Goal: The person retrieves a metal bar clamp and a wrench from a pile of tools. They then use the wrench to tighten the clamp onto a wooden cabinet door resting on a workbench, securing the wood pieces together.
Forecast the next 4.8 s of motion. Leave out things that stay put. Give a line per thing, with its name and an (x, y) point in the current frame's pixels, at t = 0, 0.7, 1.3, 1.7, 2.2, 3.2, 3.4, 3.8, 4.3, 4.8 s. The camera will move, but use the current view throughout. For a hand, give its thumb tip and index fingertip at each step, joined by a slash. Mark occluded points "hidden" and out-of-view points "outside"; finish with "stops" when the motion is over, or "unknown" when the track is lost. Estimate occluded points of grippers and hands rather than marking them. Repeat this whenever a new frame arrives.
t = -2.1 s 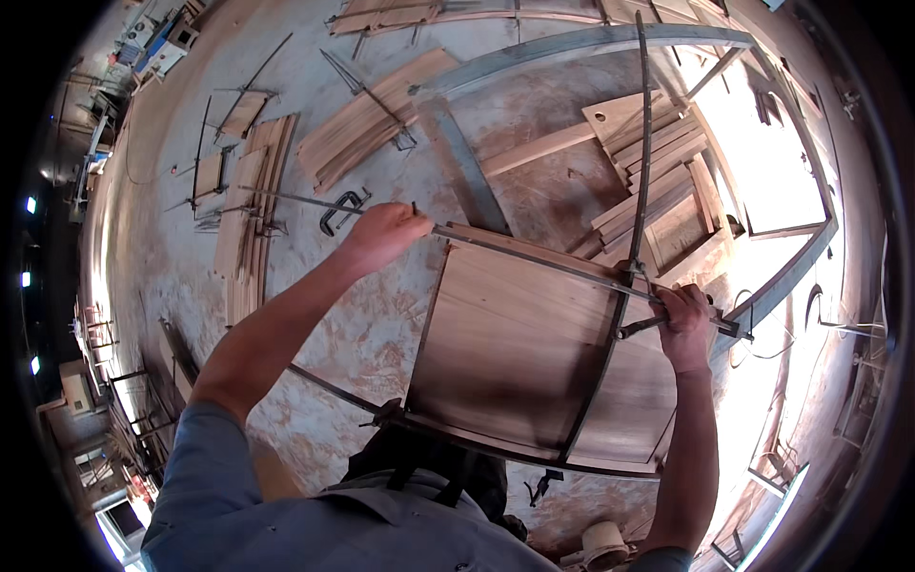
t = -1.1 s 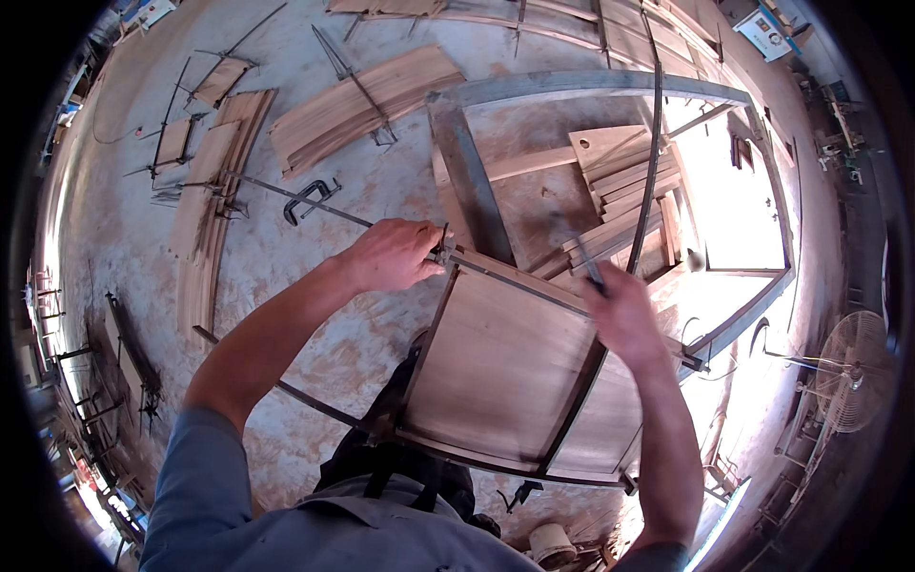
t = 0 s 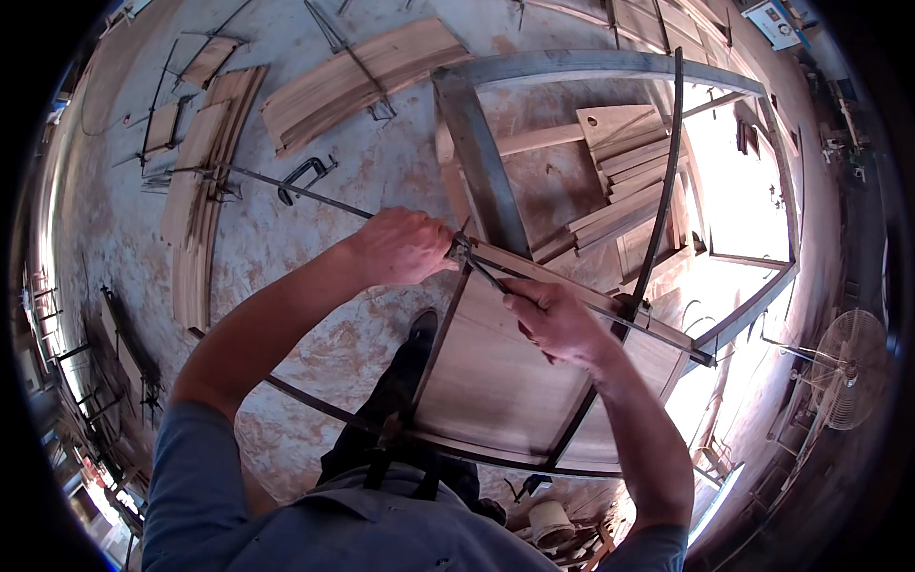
dark metal ring wrench: (506, 292) (439, 307) (438, 332) (410, 308) (397, 300) (630, 425) (631, 423) (650, 446) stops
long metal bar clamp: (493, 267) (492, 267) (489, 251) (492, 263) (495, 258) (519, 232) (521, 243) (607, 320) (608, 310) (619, 327)
left hand: (444, 267)/(428, 245) (436, 258)/(428, 245) (354, 222)/(337, 211) (366, 227)/(348, 217) (360, 221)/(346, 209) (336, 193)/(335, 184) (369, 202)/(375, 183) (653, 343)/(670, 321) (652, 340)/(657, 328) (645, 373)/(653, 366)
right hand: (508, 301)/(498, 301) (433, 303)/(411, 324) (430, 289)/(406, 315) (430, 289)/(397, 307) (421, 275)/(378, 290) (588, 400)/(598, 397) (588, 402)/(596, 398) (628, 420)/(637, 408) (610, 417)/(601, 415) (655, 416)/(640, 417)

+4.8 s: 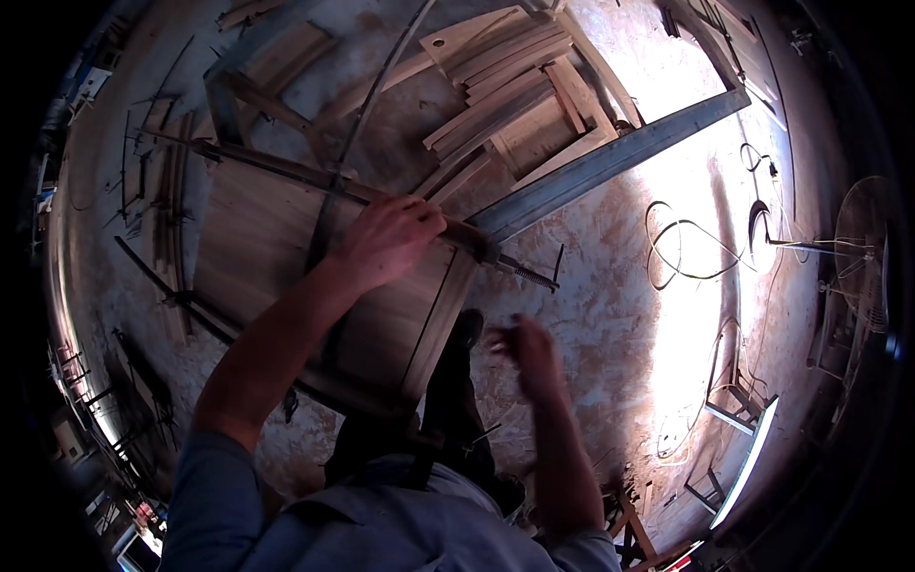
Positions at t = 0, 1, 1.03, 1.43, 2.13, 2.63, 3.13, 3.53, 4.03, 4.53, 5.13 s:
dark metal ring wrench: (339, 329) (339, 329) (339, 329) (339, 329) (339, 329) (339, 329) (339, 329) (339, 329) (339, 329) (337, 307) (269, 266)
left hand: (429, 241)/(432, 227) (444, 244)/(444, 236) (443, 245)/(443, 237) (433, 242)/(439, 233) (435, 242)/(438, 235) (434, 243)/(440, 234) (433, 243)/(437, 235) (434, 245)/(436, 236) (436, 242)/(445, 224) (345, 313)/(343, 284) (281, 253)/(278, 235)
right hand: (522, 319)/(502, 324) (554, 290)/(563, 277) (553, 289)/(563, 276) (551, 292)/(555, 274) (562, 283)/(544, 302) (543, 319)/(548, 303) (562, 283)/(559, 290) (563, 281)/(559, 291) (565, 275)/(560, 281) (583, 304)/(592, 288) (374, 463)/(376, 454)

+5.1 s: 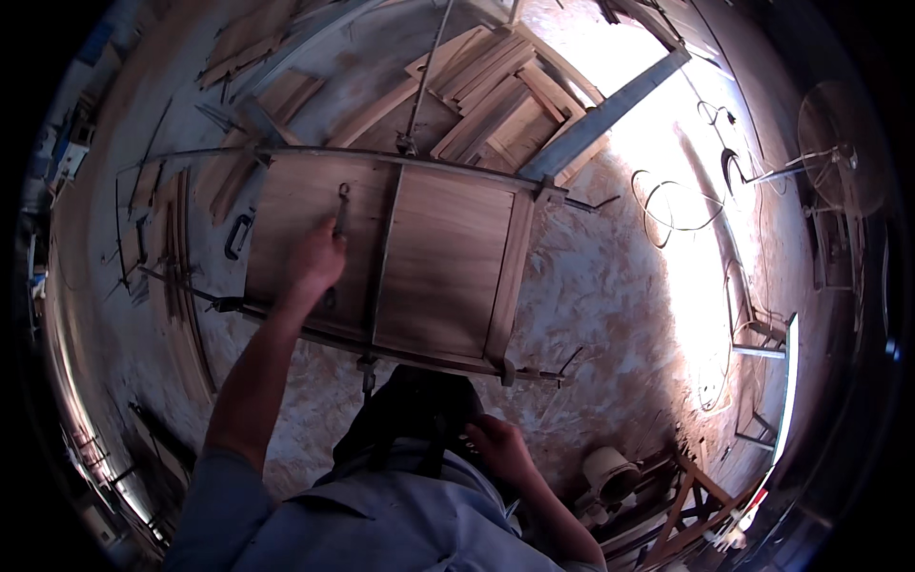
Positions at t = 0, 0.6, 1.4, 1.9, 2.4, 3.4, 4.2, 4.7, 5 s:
long metal bar clamp: (400, 170) (400, 170) (393, 186) (391, 187) (394, 182) stops
left hand: (340, 239)/(333, 226) (389, 231)/(378, 210) (390, 233)/(377, 210) (388, 228)/(376, 214) (389, 233)/(377, 208) (389, 232)/(381, 209) (390, 234)/(380, 214) stops
right hand: (469, 430)/(466, 424) (421, 417)/(409, 418) (383, 379)/(359, 376) (380, 387)/(367, 387) (351, 397)/(361, 380) (377, 409)/(386, 400) (351, 358)/(373, 362) (363, 361)/(366, 360) (378, 357)/(361, 366)

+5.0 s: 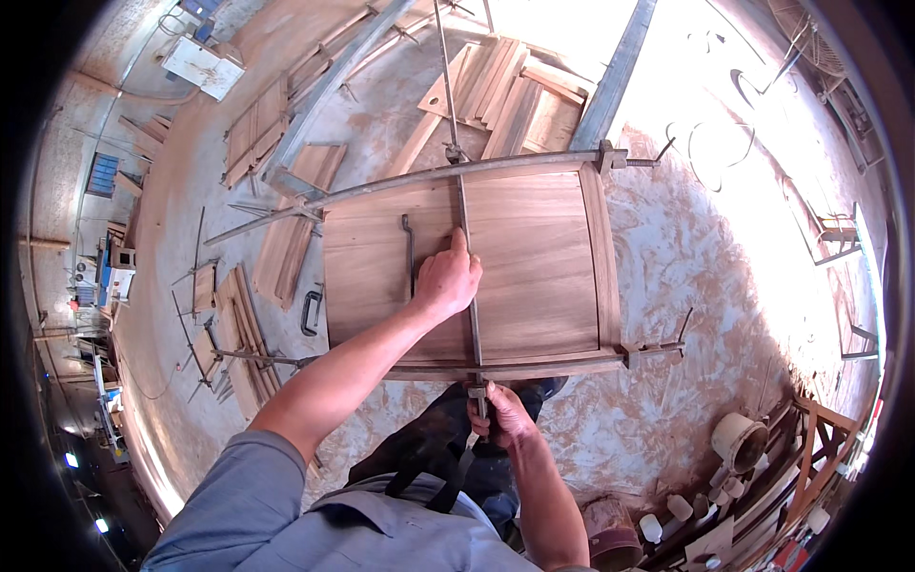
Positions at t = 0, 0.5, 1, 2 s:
right hand: (491, 382)/(475, 397) (485, 382)/(471, 398) (452, 395)/(476, 384) (464, 398)/(489, 382)

